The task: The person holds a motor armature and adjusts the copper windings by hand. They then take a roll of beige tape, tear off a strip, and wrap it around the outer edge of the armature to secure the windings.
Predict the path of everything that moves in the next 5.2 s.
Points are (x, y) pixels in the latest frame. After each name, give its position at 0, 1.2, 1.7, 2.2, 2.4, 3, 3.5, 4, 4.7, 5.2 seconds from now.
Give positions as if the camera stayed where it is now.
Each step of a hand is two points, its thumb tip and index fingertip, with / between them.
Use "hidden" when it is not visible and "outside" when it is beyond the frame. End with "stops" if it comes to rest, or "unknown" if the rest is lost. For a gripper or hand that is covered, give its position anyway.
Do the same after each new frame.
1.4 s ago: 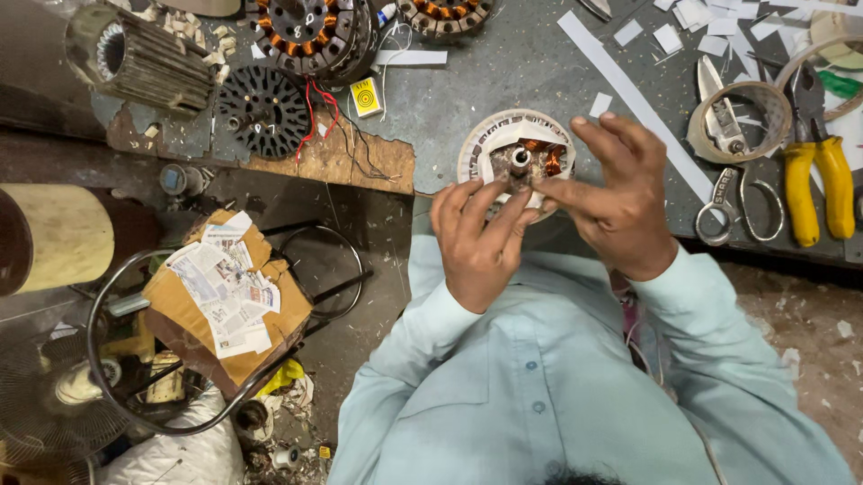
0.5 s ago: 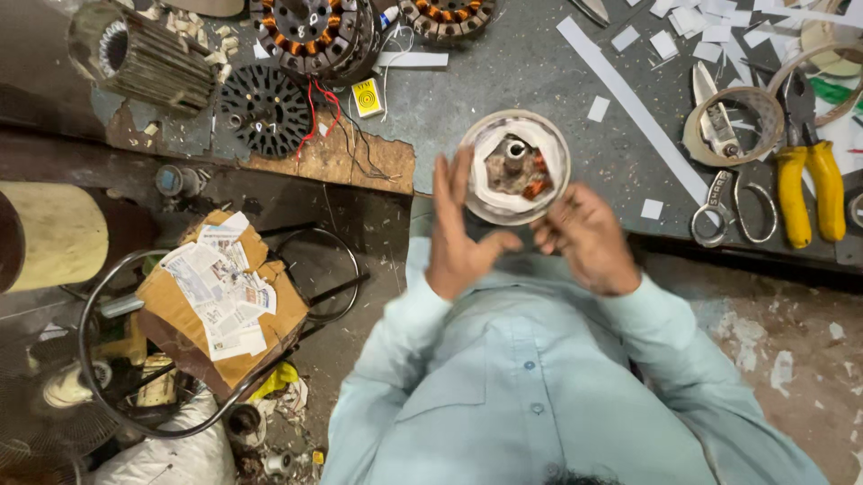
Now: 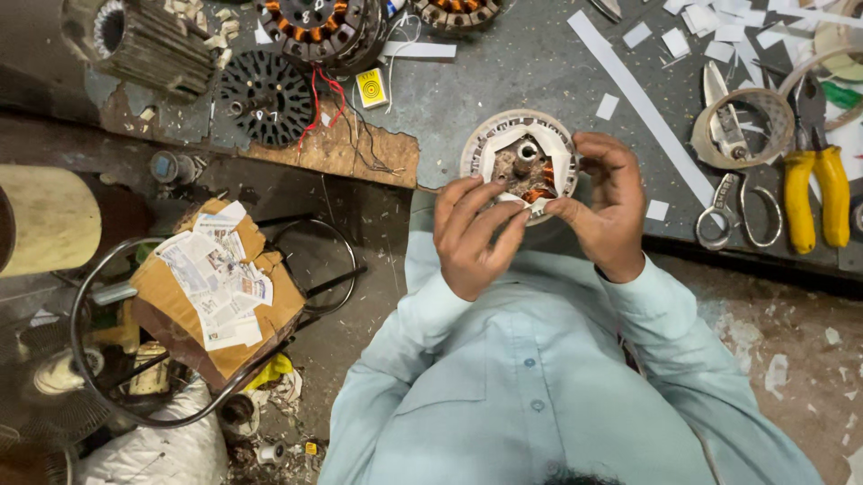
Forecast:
copper-wound motor armature: (525, 162) (523, 164) (526, 163) (516, 159) (524, 161) (528, 169) (530, 173) (509, 172) (513, 155) (504, 164)
left hand: (521, 213)/(515, 204) (524, 218)/(524, 191) (518, 218)/(525, 196) (524, 229)/(460, 138) (536, 240)/(522, 186) (542, 227)/(527, 190) (526, 245)/(515, 214) (398, 266)/(384, 248) (518, 213)/(520, 194) (518, 208)/(515, 189)
right hand: (548, 207)/(584, 149) (541, 201)/(539, 189) (563, 200)/(554, 190) (545, 211)/(544, 197) (566, 202)/(596, 173) (546, 209)/(549, 179) (579, 240)/(580, 202) (632, 118)/(618, 73) (542, 199)/(542, 180) (535, 195)/(537, 181)

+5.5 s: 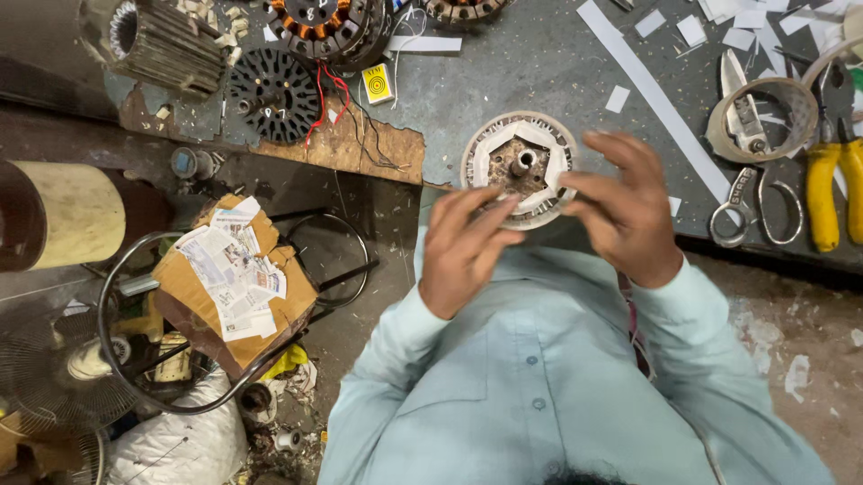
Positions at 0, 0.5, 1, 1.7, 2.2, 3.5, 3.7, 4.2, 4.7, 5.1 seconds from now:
copper-wound motor armature: (522, 166) (536, 163) (536, 163) (561, 178) (647, 244) (555, 201) (541, 179) (523, 169) (538, 175) (557, 162)
left hand: (513, 232)/(506, 199) (454, 228)/(440, 201) (468, 234)/(460, 212) (475, 226)/(464, 187) (548, 129)/(568, 101) (533, 221)/(508, 119) (531, 208)/(500, 116) (548, 228)/(537, 180) (542, 214)/(549, 189) (533, 230)/(549, 218)
right hand: (566, 205)/(573, 180) (602, 206)/(611, 199) (551, 255)/(562, 248) (544, 198)/(647, 125) (550, 202)/(729, 166) (558, 217)/(619, 90) (552, 211)/(596, 86) (575, 210)/(583, 164) (565, 206)/(570, 187) (579, 214)/(592, 197)

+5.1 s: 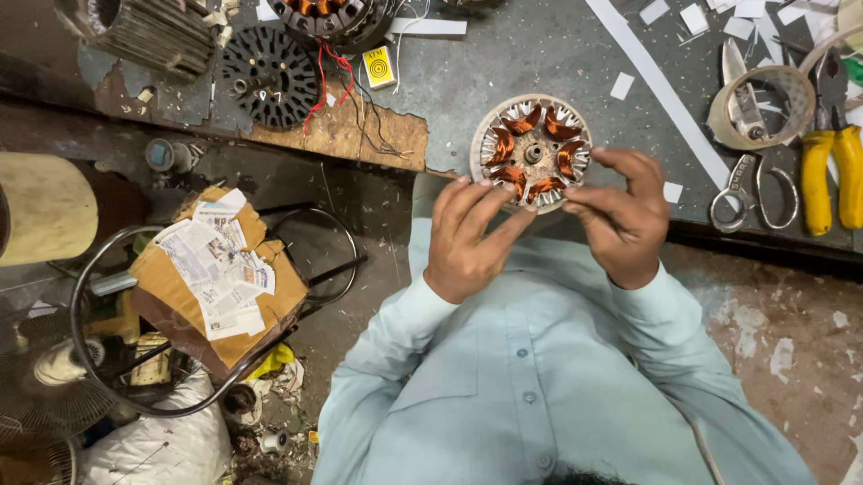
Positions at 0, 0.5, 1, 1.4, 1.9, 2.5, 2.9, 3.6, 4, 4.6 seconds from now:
copper-wound motor armature: (533, 154) (536, 156) (544, 158) (558, 165) (556, 181) (556, 192) (548, 193) (561, 193) (555, 188) (545, 176)
round white plastic stand: (529, 155) (529, 155) (529, 155) (561, 165) (557, 184) (557, 184) (557, 184) (557, 184) (556, 185) (545, 178)
left hand: (514, 221)/(529, 210) (532, 226)/(534, 207) (524, 231)/(523, 213) (549, 255)/(476, 171) (552, 231)/(550, 196) (554, 240)/(554, 203) (551, 236)/(554, 211) (518, 220)/(546, 206) (562, 280)/(488, 210) (542, 232)/(542, 194)
right hand: (559, 207)/(572, 190) (561, 209)/(571, 195) (574, 210)/(583, 197) (597, 204)/(584, 188) (589, 222)/(608, 201) (569, 229)/(577, 205) (561, 235)/(565, 219) (543, 256)/(554, 226) (630, 176)/(608, 167) (567, 229)/(578, 206)

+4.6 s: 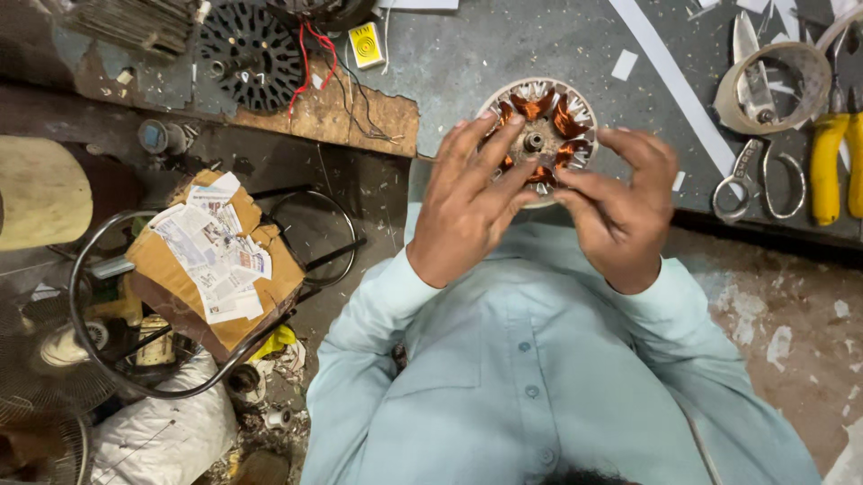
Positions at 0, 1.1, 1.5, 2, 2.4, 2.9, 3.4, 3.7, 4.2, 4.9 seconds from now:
copper-wound motor armature: (535, 140) (548, 140) (546, 142) (542, 146) (541, 141) (529, 113) (539, 117) (538, 129) (520, 115) outside
round white plastic stand: (535, 143) (545, 145) (543, 147) (541, 150) (538, 145) (526, 120) (535, 123) outside stops
left hand: (530, 205)/(531, 163) (521, 193)/(478, 123) (517, 189)/(484, 127) (509, 182)/(485, 132) (483, 179)/(457, 136) (501, 182)/(457, 132) (475, 154)/(455, 98) (550, 192)/(537, 154) (531, 166)/(537, 137) (446, 119)/(425, 96)
right hand: (558, 199)/(572, 175) (576, 194)/(630, 134) (570, 193)/(620, 142) (554, 208)/(575, 189) (585, 222)/(596, 201) (492, 414)/(420, 423) (498, 355)/(478, 345) (597, 178)/(600, 162) (560, 159)/(558, 139) outside

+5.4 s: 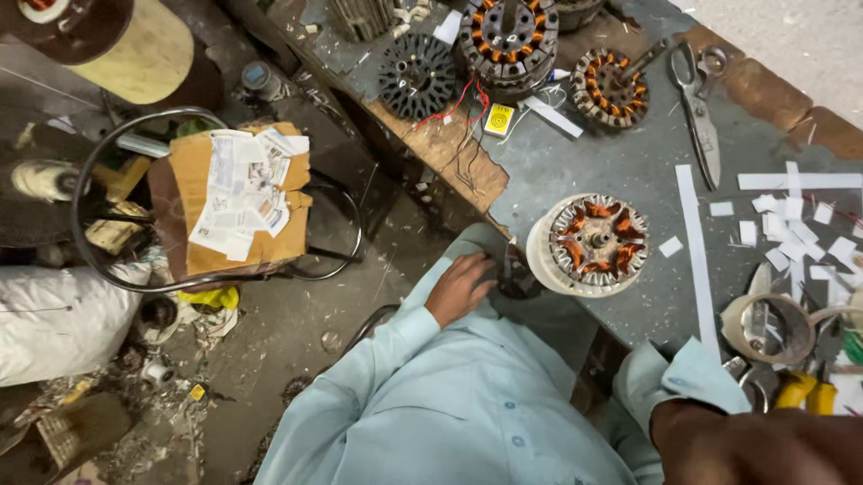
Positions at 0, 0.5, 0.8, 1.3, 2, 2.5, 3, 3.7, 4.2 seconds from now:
left hand: (492, 284)/(491, 262) (487, 279)/(481, 257) (484, 274)/(480, 253) (488, 277)/(484, 255) (493, 273)/(490, 251) (492, 274)/(490, 252) (493, 272)/(493, 249) (496, 282)/(495, 260) (496, 340)/(502, 319)
right hand: outside (701, 464)/(682, 447) (693, 472)/(667, 452) (696, 478)/(660, 456) outside outside (827, 239)/(652, 288) (578, 271)/(644, 247) outside

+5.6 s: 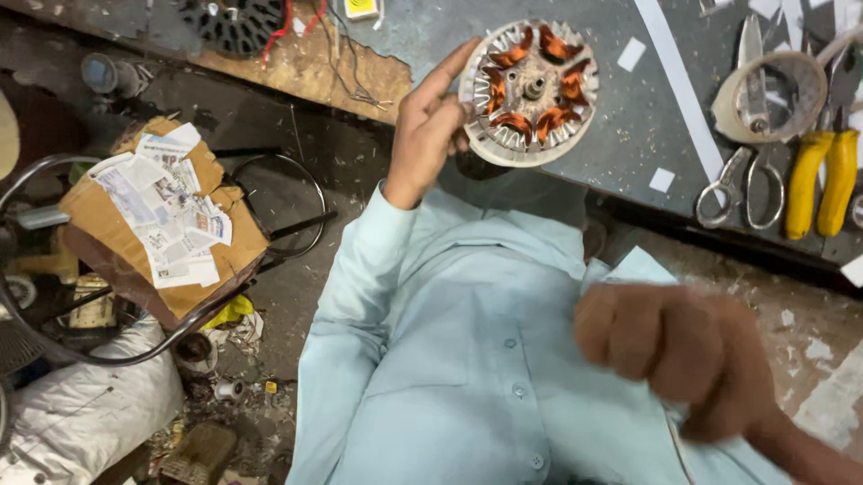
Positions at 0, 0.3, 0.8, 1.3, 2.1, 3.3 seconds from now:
copper-wound motor armature: (534, 88) (540, 80) (564, 97) (562, 100) (556, 86) (557, 92)
round white plastic stand: (526, 101) (551, 98) (551, 98) (551, 98) (551, 89) (556, 107)
left hand: (462, 109)/(470, 41) (488, 109)/(477, 82) (580, 145)/(567, 126) (572, 154)/(560, 119) (547, 213)/(474, 126) (523, 135)/(522, 71)
right hand: (703, 443)/(681, 427) (563, 410)/(569, 405) (527, 425)/(516, 405) (585, 146)/(583, 123) (626, 99)/(616, 99) (577, 136)/(595, 104)

